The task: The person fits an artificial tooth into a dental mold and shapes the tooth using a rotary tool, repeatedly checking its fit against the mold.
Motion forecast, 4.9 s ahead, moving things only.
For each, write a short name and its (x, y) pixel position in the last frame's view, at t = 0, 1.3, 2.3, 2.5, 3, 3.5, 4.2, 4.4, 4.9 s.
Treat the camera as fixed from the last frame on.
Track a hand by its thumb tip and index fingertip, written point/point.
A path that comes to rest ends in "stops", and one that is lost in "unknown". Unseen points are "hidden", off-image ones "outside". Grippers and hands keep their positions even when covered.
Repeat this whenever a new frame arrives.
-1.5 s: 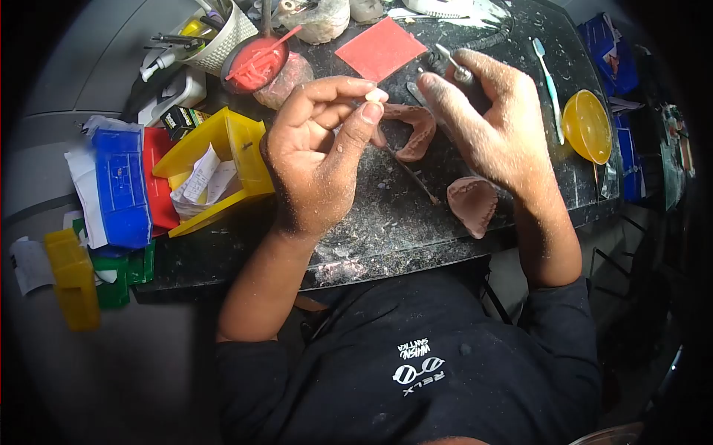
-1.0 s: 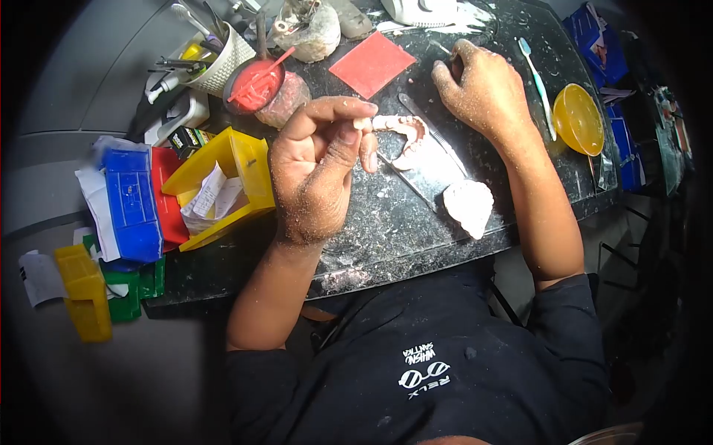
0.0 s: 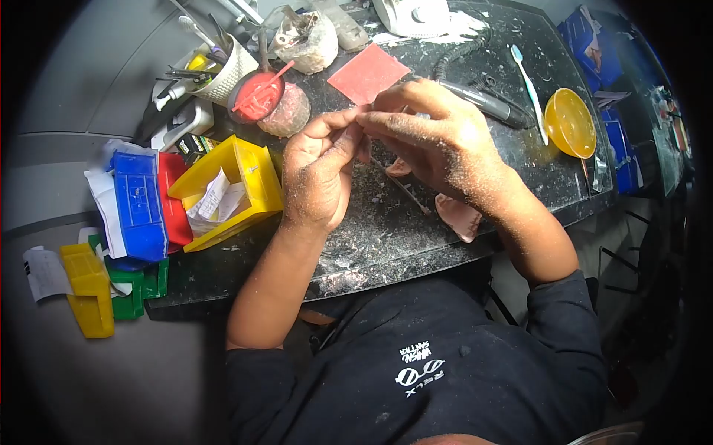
small artificial tooth: (363, 112) hidden (391, 123) (390, 124) (394, 129) stops
U-shaped pink dental mold: (399, 166) (401, 148) (402, 143) (401, 145) (406, 149) (409, 152) (413, 154) stops
left hand: (351, 127)/(359, 109) (399, 169)/(378, 105) (399, 182)/(368, 97) (387, 175)/(366, 93) (407, 190)/(375, 98) (407, 196)/(377, 102) (406, 208)/(379, 103) (409, 207)/(377, 103) (413, 204)/(375, 100)
right hand: (393, 146)/(372, 120) (395, 123)/(393, 110) (411, 123)/(398, 120) (412, 120)/(395, 120) (407, 122)/(400, 129) (407, 125)/(402, 130) (409, 123)/(404, 130) (405, 140)/(398, 134) (400, 137)/(398, 133)

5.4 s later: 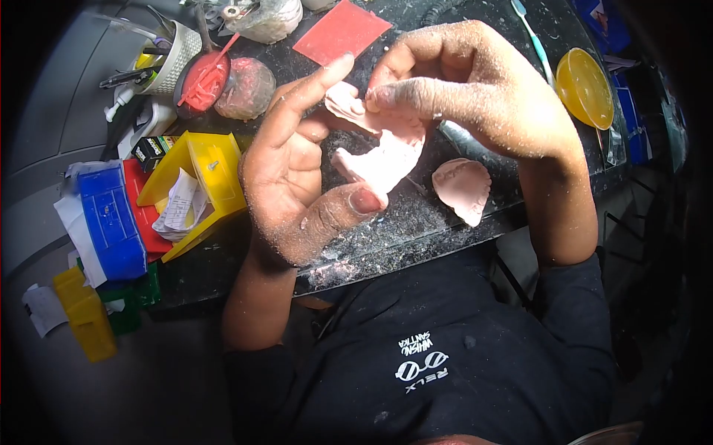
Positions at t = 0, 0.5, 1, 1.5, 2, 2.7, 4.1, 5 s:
small artificial tooth: (371, 105) (373, 112) (373, 113) (370, 113) (372, 113) (371, 118) (372, 111) (370, 71)
U-shaped pink dental mold: (392, 138) (391, 144) (390, 145) (387, 144) (389, 143) (389, 148) (394, 145) (366, 108)
left hand: (392, 209)/(338, 64) (376, 210)/(328, 68) (382, 206)/(338, 72) (357, 193)/(334, 75) (363, 201)/(340, 76) (391, 229)/(319, 73) (392, 229)/(325, 67) (360, 143)/(339, 72)
right hand: (384, 102)/(376, 101) (389, 91)/(384, 107) (391, 87)/(382, 103) (385, 90)/(380, 107) (386, 95)/(379, 108) (388, 105)/(376, 103) (395, 99)/(382, 97) (387, 79)/(387, 52)

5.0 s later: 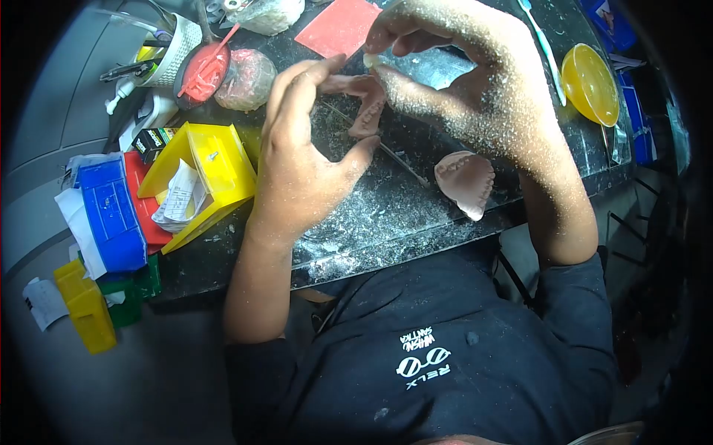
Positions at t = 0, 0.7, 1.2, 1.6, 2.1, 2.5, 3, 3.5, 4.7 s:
small artificial tooth: (371, 60) (340, 87) (336, 89) (336, 92) (319, 97) (307, 112) (312, 107) (315, 103) (310, 101)
U-shaped pink dental mold: (368, 98) (350, 120) (350, 120) (350, 120) hidden hidden hidden hidden hidden
corded rotary tool: hidden hidden hidden (442, 31) (374, 51) (362, 99) stops
left hand: (362, 134)/(341, 62) (331, 101)/(324, 75) (342, 107)/(328, 77) (340, 109)/(325, 85) (317, 120)/(300, 99) (308, 141)/(289, 115) (309, 135)/(289, 105) (309, 131)/(295, 103) (303, 129)/(296, 104)
right hand: (389, 68)/(389, 41) (362, 94)/(357, 70) (365, 89)/(361, 68) (441, 43)/(446, 26) (338, 98)/(359, 57) (319, 174)/(357, 99) (322, 164)/(354, 101) (323, 161)/(355, 103) (325, 160)/(359, 104)

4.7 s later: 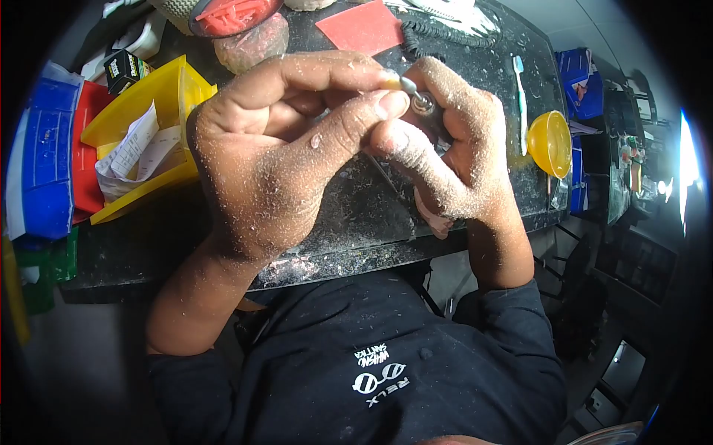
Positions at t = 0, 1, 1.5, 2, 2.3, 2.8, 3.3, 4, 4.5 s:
small artificial tooth: (391, 82) (397, 83) (391, 82) (391, 79) (388, 83) (396, 87) (398, 83) (395, 91) (378, 75)
corded rotary tool: (422, 103) (454, 91) (471, 115) (477, 104) (433, 101) (449, 89) (451, 88) (448, 92) (436, 102)
left hand: (365, 106)/(376, 78) (372, 101)/(382, 71) (372, 94)/(392, 64) (368, 102)/(384, 76) (352, 96)/(371, 73) (368, 100)/(385, 77) (374, 102)/(388, 67) (378, 106)/(385, 62) (362, 98)/(369, 58)
right hand: (368, 146)/(402, 106) (399, 104)/(417, 86) (404, 96)/(414, 68) (407, 109)/(433, 88) (383, 125)/(424, 116) (403, 117)/(400, 76) (400, 104)/(410, 90) (404, 124)/(400, 71) (388, 126)/(415, 118)

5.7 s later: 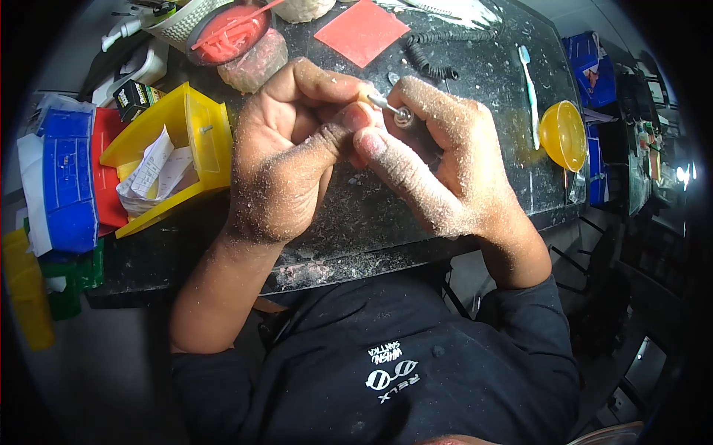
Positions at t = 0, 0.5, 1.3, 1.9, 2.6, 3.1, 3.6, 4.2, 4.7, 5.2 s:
small artificial tooth: (365, 96) (366, 90) (365, 93) (362, 90) (372, 90) (369, 85) (371, 88) (366, 78) (362, 83) (364, 86)
corded rotary tool: (404, 117) (405, 114) (397, 113) (397, 110) (425, 90) (431, 86) (426, 88) (415, 96) (407, 102) (410, 100)
left hand: (355, 112)/(347, 84) (352, 103)/(357, 81) (349, 102)/(353, 82) (349, 103)/(347, 84) (358, 99)/(354, 77) (360, 103)/(366, 76) (357, 94)/(364, 78) (354, 94)/(364, 70) (353, 94)/(360, 69) (351, 93)/(358, 77)
right hand: (366, 142)/(395, 133) (367, 134)/(399, 128) (354, 138)/(394, 130) (351, 137)/(392, 132) (383, 109)/(414, 106) (402, 101)/(421, 97) (389, 102)/(413, 100) (372, 122)/(407, 112) (360, 135)/(403, 123) (362, 130)/(411, 122)

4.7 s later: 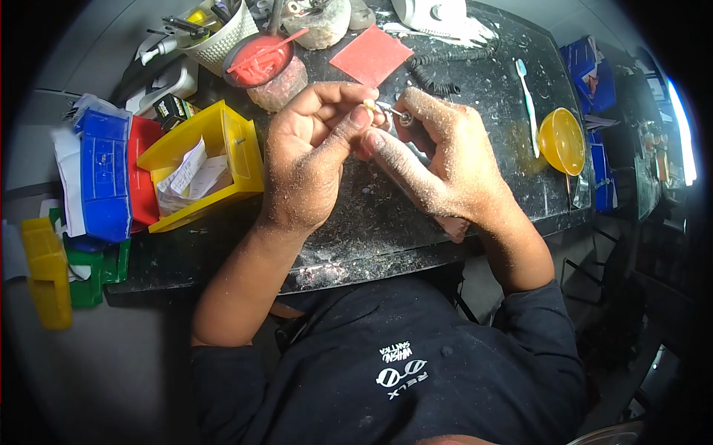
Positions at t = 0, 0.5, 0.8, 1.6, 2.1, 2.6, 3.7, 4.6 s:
small artificial tooth: (369, 105) (371, 107) (371, 107) (369, 107) (384, 116) (373, 114) stops
corded rotary tool: (407, 119) (409, 117) (408, 120) (410, 118) (431, 108) (411, 123) (405, 125) (411, 123)
left hand: (362, 114)/(367, 93) (361, 113)/(366, 99) (361, 113)/(367, 98) (357, 113)/(368, 99) (377, 124)/(381, 106) (364, 118)/(363, 98) (365, 125)/(366, 105) (367, 124)/(369, 104)
right hand: (368, 147)/(405, 137) (370, 143)/(412, 136) (367, 149)/(409, 138) (371, 144)/(413, 137) (395, 124)/(417, 120) (372, 146)/(406, 141) (371, 148)/(403, 143) (374, 148)/(410, 144)

